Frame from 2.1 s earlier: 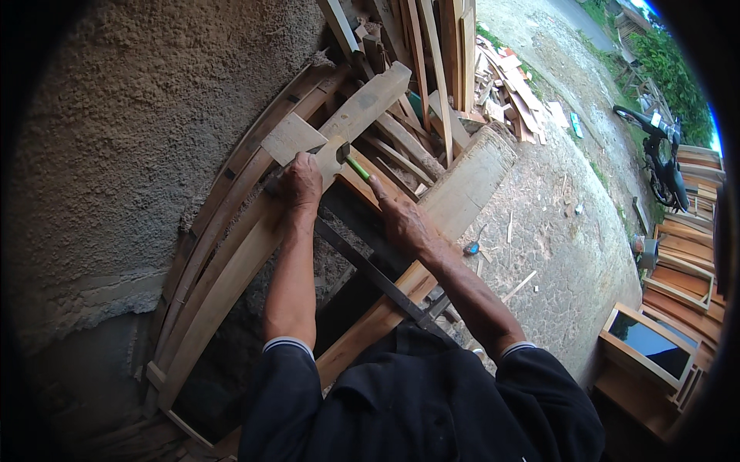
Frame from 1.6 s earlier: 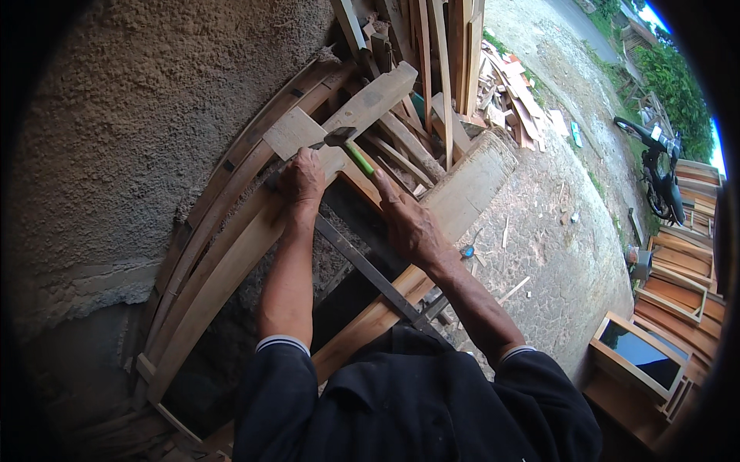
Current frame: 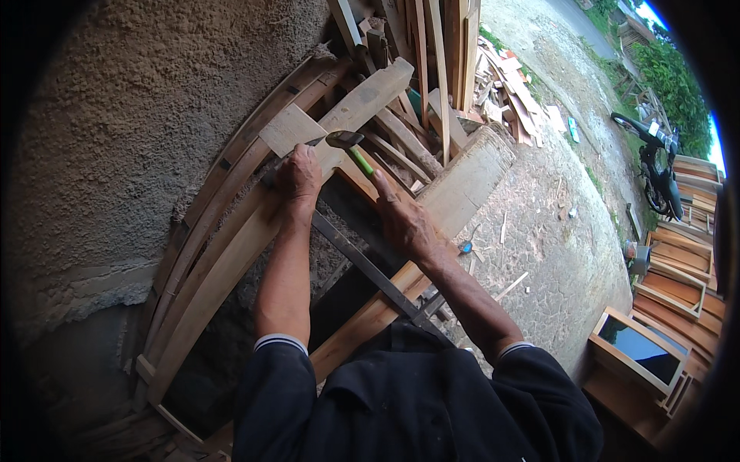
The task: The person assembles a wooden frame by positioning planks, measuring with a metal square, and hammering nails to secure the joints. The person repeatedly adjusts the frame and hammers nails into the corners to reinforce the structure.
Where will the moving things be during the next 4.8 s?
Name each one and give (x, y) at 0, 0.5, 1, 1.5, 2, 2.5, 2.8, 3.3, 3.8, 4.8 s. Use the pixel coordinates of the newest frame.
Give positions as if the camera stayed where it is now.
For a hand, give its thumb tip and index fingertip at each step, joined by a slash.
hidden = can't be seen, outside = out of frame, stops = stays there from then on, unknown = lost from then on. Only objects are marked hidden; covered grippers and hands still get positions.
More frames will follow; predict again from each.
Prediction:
hammer with green handle: (362, 163) (355, 167) (358, 164) (377, 152) (375, 138) (372, 137) (369, 139) (381, 140) (380, 138) (354, 151)
left hand: (311, 146)/(305, 154) (310, 146)/(304, 153) (311, 148)/(305, 155) (363, 165)/(382, 174) (349, 180)/(355, 176) (351, 180)/(352, 174) (327, 166)/(328, 163) (323, 149)/(319, 151) (327, 150)/(323, 151) (332, 150)/(330, 148)
right hand: (387, 208)/(374, 171) (387, 206)/(373, 170) (387, 207)/(371, 170) (379, 202)/(374, 191) (363, 174)/(363, 176) (359, 176)/(363, 178) (367, 177)/(365, 165) (373, 176)/(372, 160) (372, 178)/(371, 161) (386, 195)/(373, 157)

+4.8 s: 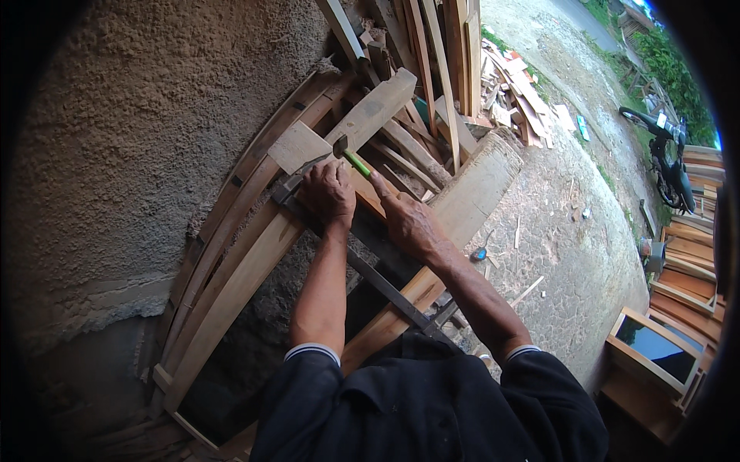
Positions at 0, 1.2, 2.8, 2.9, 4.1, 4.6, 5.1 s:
hammer with green handle: (360, 166) (363, 158) (359, 173) (363, 178) (485, 205) (485, 213) (485, 213)
left hand: (340, 166)/(338, 163) (317, 168)/(316, 164) (317, 171)/(317, 165) (317, 172)/(317, 166) (325, 161)/(301, 152) (314, 178)/(301, 159) (313, 176)/(302, 158)
right hand: (393, 208)/(379, 172) (392, 200)/(379, 162) (396, 212)/(376, 175) (398, 214)/(377, 178) (477, 229)/(486, 215) (465, 318)/(450, 311) (465, 302)/(471, 282)

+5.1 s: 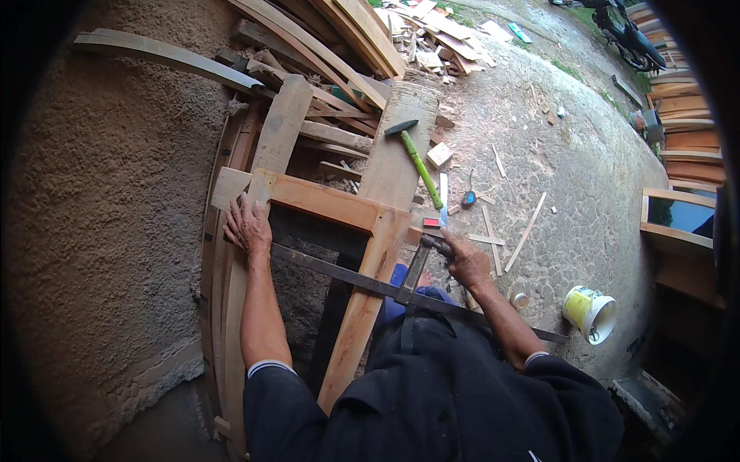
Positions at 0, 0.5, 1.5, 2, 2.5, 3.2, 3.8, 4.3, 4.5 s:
long metal bar clamp: (375, 285) (375, 285) (370, 277) (365, 275) (368, 275) (372, 275) (377, 278) (367, 221) (349, 159)
left hand: (256, 205)/(242, 195) (254, 205)/(241, 194) (398, 275)/(413, 271) (388, 262)/(403, 261) (400, 262)/(410, 262) (406, 264)/(410, 265) (401, 265)/(413, 258) (380, 202)/(397, 190) (352, 146)/(371, 143)
right hand: (448, 255)/(444, 232) (442, 256)/(430, 236) (446, 258)/(437, 248) (435, 263)/(431, 249) (447, 260)/(443, 247) (455, 254)/(464, 244) (464, 255)/(468, 239) (462, 265)/(483, 256) (438, 194)/(461, 191)

